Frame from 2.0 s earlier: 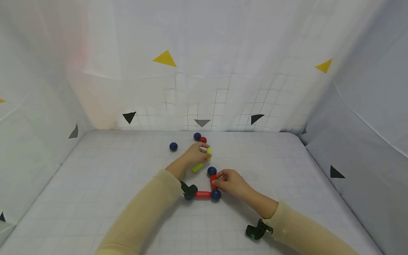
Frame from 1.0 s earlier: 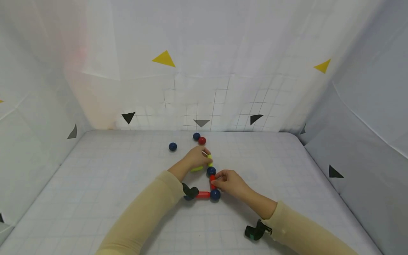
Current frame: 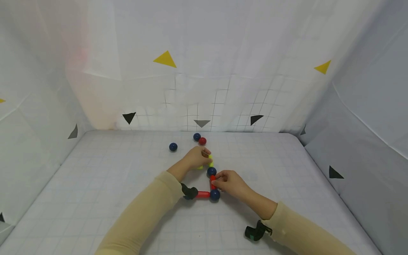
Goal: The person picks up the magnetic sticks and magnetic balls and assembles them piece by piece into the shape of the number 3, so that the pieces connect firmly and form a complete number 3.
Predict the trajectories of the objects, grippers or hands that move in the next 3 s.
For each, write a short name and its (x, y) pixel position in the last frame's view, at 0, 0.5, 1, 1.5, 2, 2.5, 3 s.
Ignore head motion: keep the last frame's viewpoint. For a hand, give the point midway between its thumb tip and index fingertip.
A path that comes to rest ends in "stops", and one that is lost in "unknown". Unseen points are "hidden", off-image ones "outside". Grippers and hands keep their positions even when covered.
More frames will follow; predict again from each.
left hand: (215, 158) (207, 150) (189, 143) (181, 144) (181, 146) stops
right hand: (218, 181) (218, 181) (217, 181) (218, 182) (218, 181) (220, 180) (217, 171)

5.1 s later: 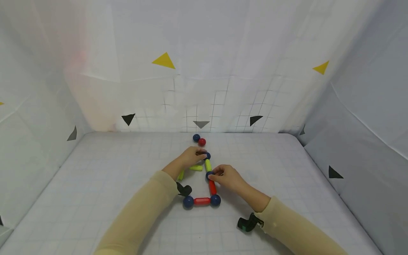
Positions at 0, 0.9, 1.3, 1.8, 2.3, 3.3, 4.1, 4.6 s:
yellow-green magnetic stick: (196, 168) (196, 168) (196, 168) (196, 168) (196, 168) (196, 167) (196, 157) (199, 158)
left hand: (211, 154) (211, 155) (209, 155) (203, 159) (201, 164) (200, 166) (200, 158) (202, 158)
right hand: (214, 176) (215, 176) (215, 176) (215, 177) (216, 177) (216, 177) (214, 155) (212, 156)

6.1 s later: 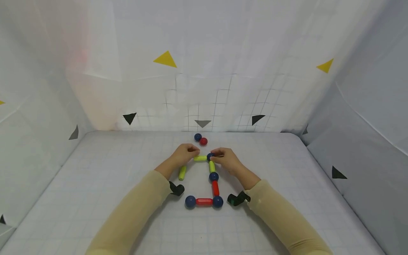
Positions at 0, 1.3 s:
left hand: (204, 152) (210, 141)

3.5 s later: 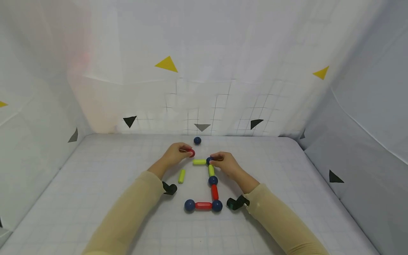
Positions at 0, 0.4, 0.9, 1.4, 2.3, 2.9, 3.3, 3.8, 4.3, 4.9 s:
red magnetic ball: (191, 153) (188, 157) (188, 160) stops
left hand: (196, 152) (194, 155) (193, 159) (194, 159) (191, 158) (187, 171) (188, 175) (187, 179) stops
right hand: (214, 160) (214, 159) (214, 160) (214, 160) (214, 160) (214, 160) (214, 159) (214, 160) (216, 160) (218, 171)

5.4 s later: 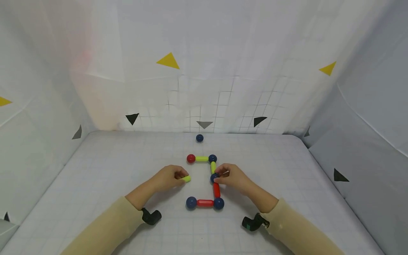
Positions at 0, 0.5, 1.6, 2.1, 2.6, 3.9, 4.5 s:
yellow-green magnetic stick: (186, 179) (191, 179) (203, 174) stops
left hand: (190, 180) (196, 179) (208, 175) (209, 174) (209, 175) (207, 152) (205, 139)

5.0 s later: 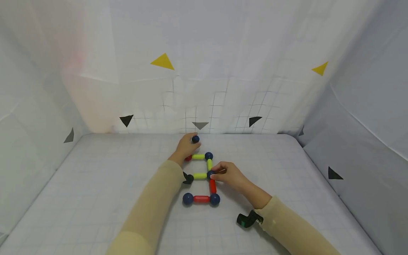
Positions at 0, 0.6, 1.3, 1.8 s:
blue magnetic ball: (196, 140) (195, 140) (192, 142) (190, 146)
left hand: (203, 139) (201, 141) (199, 141) (197, 145)

